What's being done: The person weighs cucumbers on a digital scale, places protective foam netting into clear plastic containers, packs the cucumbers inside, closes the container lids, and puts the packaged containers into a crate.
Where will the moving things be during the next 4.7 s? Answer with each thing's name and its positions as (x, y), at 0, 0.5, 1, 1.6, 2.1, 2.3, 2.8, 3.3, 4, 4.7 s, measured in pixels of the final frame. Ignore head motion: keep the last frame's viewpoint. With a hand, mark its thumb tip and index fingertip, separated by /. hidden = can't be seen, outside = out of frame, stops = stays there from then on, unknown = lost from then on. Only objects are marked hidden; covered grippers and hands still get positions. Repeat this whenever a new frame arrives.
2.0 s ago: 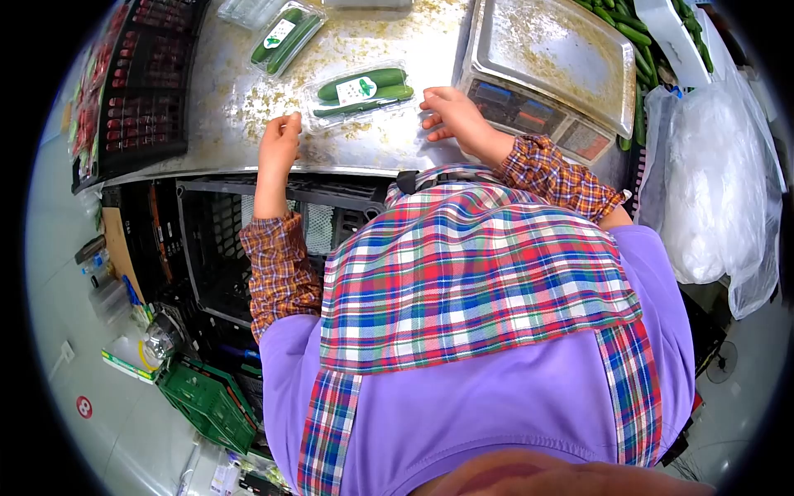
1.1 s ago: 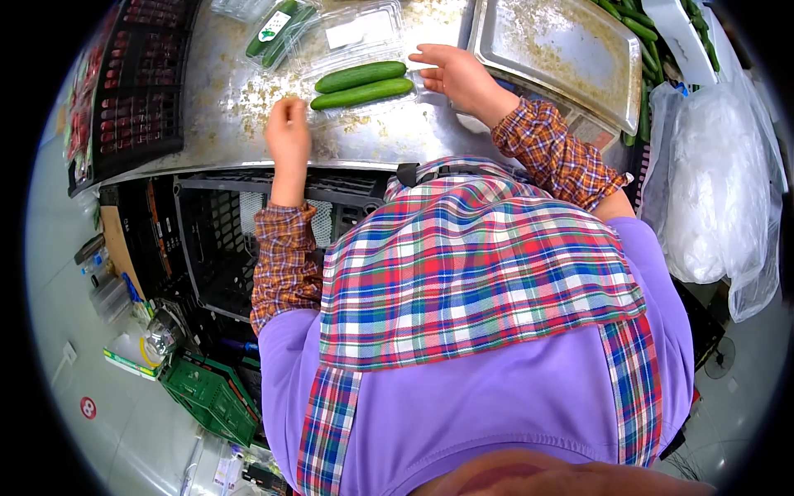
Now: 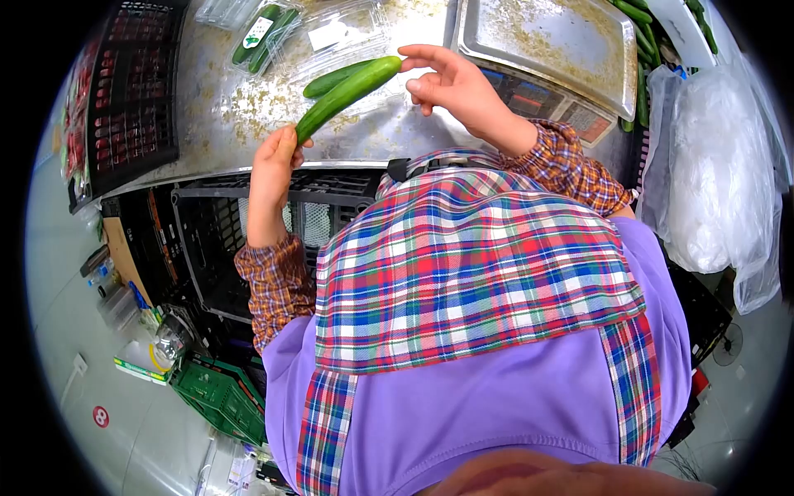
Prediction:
long light green cucumber: (346, 93) (378, 109) (487, 118) (625, 129) (634, 85) (595, 44) (433, 136) (446, 140) (552, 203) (568, 206)
left hand: (289, 126)/(307, 130) (307, 147)/(330, 143) (397, 136)/(413, 138) (342, 108)/(350, 104) (326, 96)/(334, 94) (320, 106)/(329, 103) (374, 149)/(377, 141) (426, 163)/(426, 156) (542, 273)/(530, 265) (563, 251)/(556, 246)
right hand: (410, 87)/(400, 56) (445, 98)/(431, 68) (550, 111)/(539, 98) (638, 174)/(627, 159) (656, 132)/(638, 117) (649, 105)/(620, 95) (486, 138)/(465, 133) (515, 146)/(504, 123) (584, 267)/(602, 239) (576, 231)/(575, 221)

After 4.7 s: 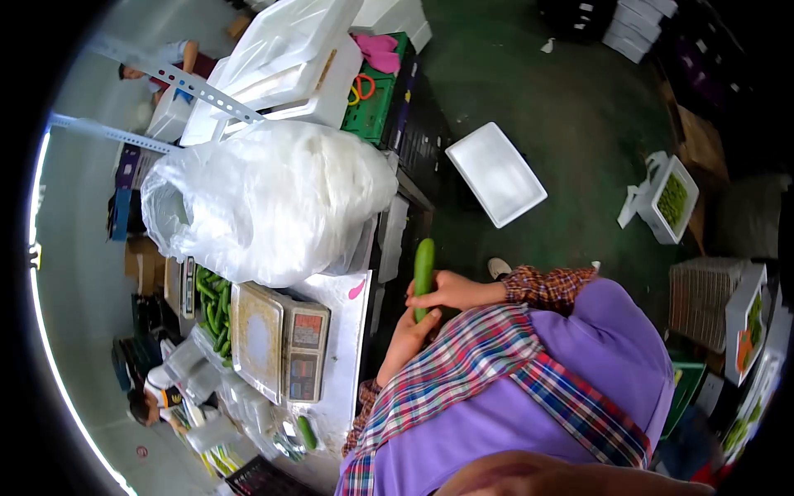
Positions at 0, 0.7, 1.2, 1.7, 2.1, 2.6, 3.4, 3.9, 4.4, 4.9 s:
long light green cucumber: (423, 278) (519, 235) (489, 191) (450, 203) stops
short dark green cucumber: (306, 433) (306, 433) (306, 433) (306, 433) (306, 433) (298, 434) (287, 439) (266, 444) (252, 373) (253, 371)
dark green cucumber: (265, 218) (265, 218) (265, 218) (265, 218) (265, 218) (265, 218) (265, 218) (240, 266) (247, 346) (245, 365)
left hand: (437, 310)/(436, 315) (484, 273)/(487, 276) (449, 314)/(453, 313) (423, 337)/(428, 335) (328, 412)/(330, 407) (294, 453)/(289, 451) (288, 445)/(275, 441) (255, 447)/(257, 436) (246, 373)/(250, 372) (244, 382)/(243, 379)
right hand: (414, 301)/(413, 294) (508, 235)/(510, 239) (487, 210)/(497, 200) (477, 265)/(474, 262) (409, 304)/(407, 300) (275, 376)/(272, 372) (248, 262)/(245, 255) (222, 292)/(230, 291) (250, 361)/(244, 349) (252, 364)/(247, 358)

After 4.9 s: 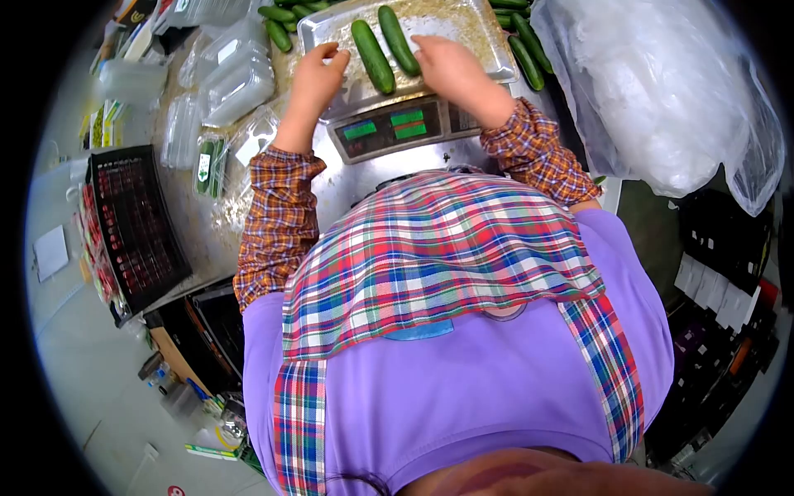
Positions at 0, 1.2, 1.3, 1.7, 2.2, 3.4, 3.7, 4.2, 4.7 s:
clear plastic clamshell container with label: (252, 159) (252, 159) (252, 159) (252, 159) (252, 159) (288, 173) (290, 173) (258, 185) (288, 287)
short dark green cucumber: (372, 56) (395, 24) (402, 21) (234, 126) (231, 223) (231, 223) (231, 223) (231, 223) hidden
dark green cucumber: (398, 41) (419, 34) (420, 32) (245, 134) (242, 230) (242, 230) (242, 230) (242, 230) hidden
left hand: (345, 52)/(336, 47) (427, 35)/(378, 3) (426, 38)/outside (261, 140)/(237, 107) (235, 204)/(216, 194) (266, 219)/(258, 210) (268, 219)/(268, 214) (232, 237)/(234, 231) (270, 323)/(270, 305)
right hand: (418, 54)/(413, 39) (516, 102)/(517, 88) (519, 105)/(520, 91) (455, 101)/(448, 88) (324, 185)/(310, 173) (319, 150)/(328, 152) (325, 156)/(330, 150) (298, 164)/(300, 157) (280, 242)/(264, 240)

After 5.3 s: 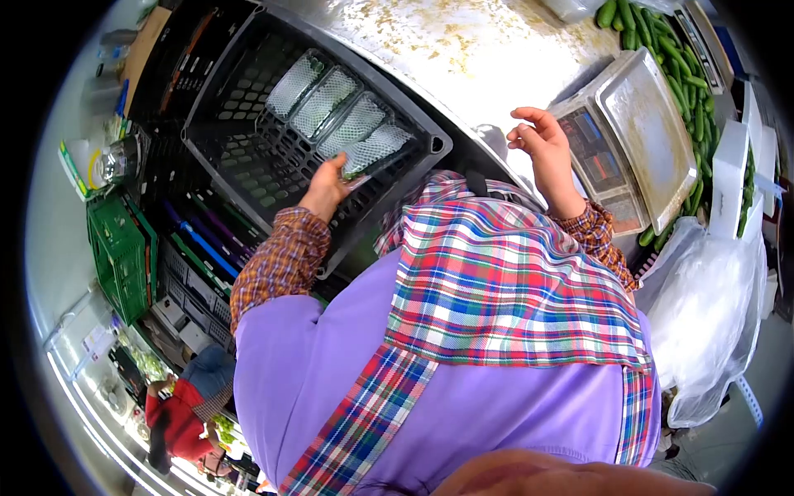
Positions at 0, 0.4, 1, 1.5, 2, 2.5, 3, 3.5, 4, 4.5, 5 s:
left hand: (342, 153)/(349, 152) (355, 173)/(353, 182) (354, 176)/(336, 179) (461, 140)/(456, 139) outside outside outside outside unknown
right hand: (523, 125)/(517, 113) (538, 139)/(533, 128) (560, 156)/(556, 144) (753, 356)/(758, 352) (726, 341)/(731, 332) (649, 264)/(654, 268) (678, 292)/(677, 290) (692, 339)/(696, 335) (684, 443)/(686, 471) (672, 459)/(675, 467) (694, 309)/(700, 303)

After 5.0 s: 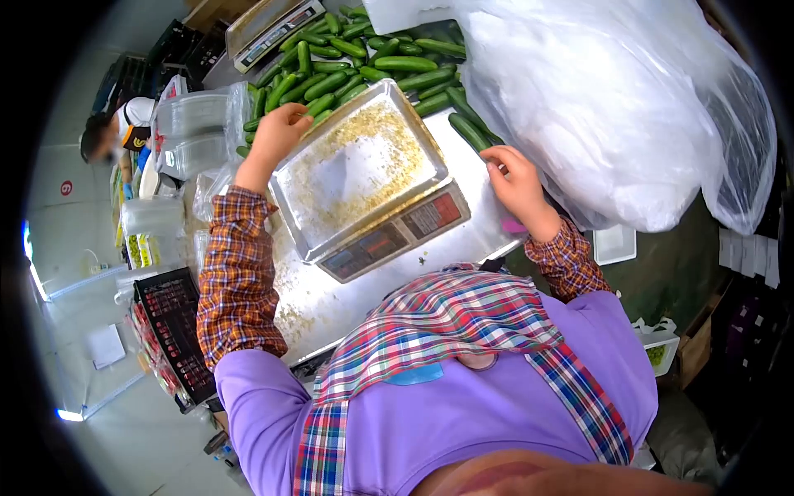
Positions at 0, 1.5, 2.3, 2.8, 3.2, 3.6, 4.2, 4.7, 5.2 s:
large plastic bag of white foam nets: (614, 114) (685, 179) (643, 322) (557, 257) (581, 248) (615, 249) (618, 274) (603, 281) (616, 288)
plastic liner bag of cherry tomatoes: hidden (534, 177) (551, 129) (571, 138) (564, 130) (583, 132) (589, 164) (605, 163) (605, 134)
left hand: (309, 120)/(302, 113) (491, 96)/(472, 43) (466, 76)/(463, 75) (526, 49)/(514, 49) (547, 32)/(519, 30) (540, 11)/(542, 9) (494, 129)/(525, 94) (640, 228)/(644, 225) (622, 96)/(627, 92)
right hand: (493, 165)/(486, 155) (744, 174)/(757, 154) (695, 337)/(701, 324) (615, 211)/(601, 203) (622, 198)/(618, 185) (684, 211)/(677, 207) (667, 243)/(662, 221) (678, 201)/(671, 200) (708, 270)/(709, 253)

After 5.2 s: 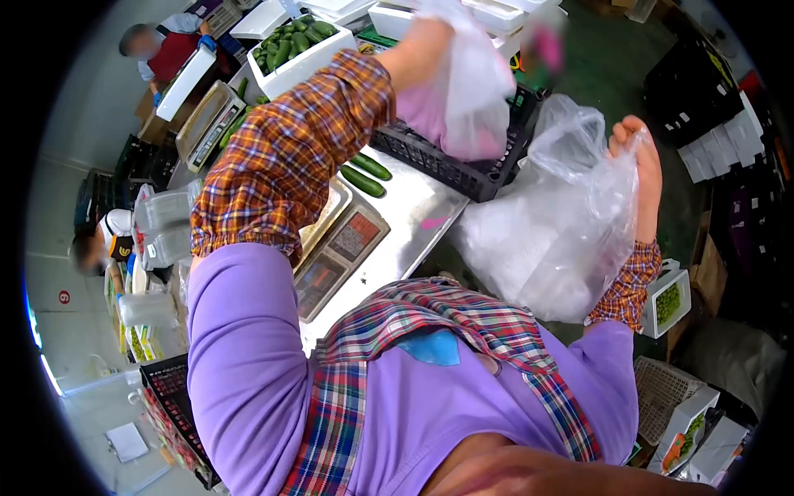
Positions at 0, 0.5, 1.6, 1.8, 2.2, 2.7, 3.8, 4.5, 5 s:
large plastic bag of white foam nets: (552, 229) (479, 264) (324, 262) (317, 256) (318, 246) (311, 250) (303, 238) (396, 288) (539, 309)
plastic liner bag of cherry tomatoes: (457, 93) hidden (136, 311) (137, 311) (152, 310) (146, 298) (145, 304) (151, 288) (169, 315)
left hand: (444, 50)/(450, 44) (87, 136)/(96, 119) (99, 315)/(102, 315) (102, 315)/(105, 314) (122, 312)/(121, 314) (124, 313)/(120, 309) (114, 304)/(111, 304) (111, 254)/(104, 251) (359, 175)/(367, 147)
right hand: (632, 136)/(622, 120) (545, 234)/(549, 227) (308, 193)/(312, 195) (305, 194)/(305, 195) (306, 193)/(303, 191) (297, 199)/(303, 198) (303, 199)/(301, 197) (404, 250)/(400, 241) (613, 308)/(611, 295)

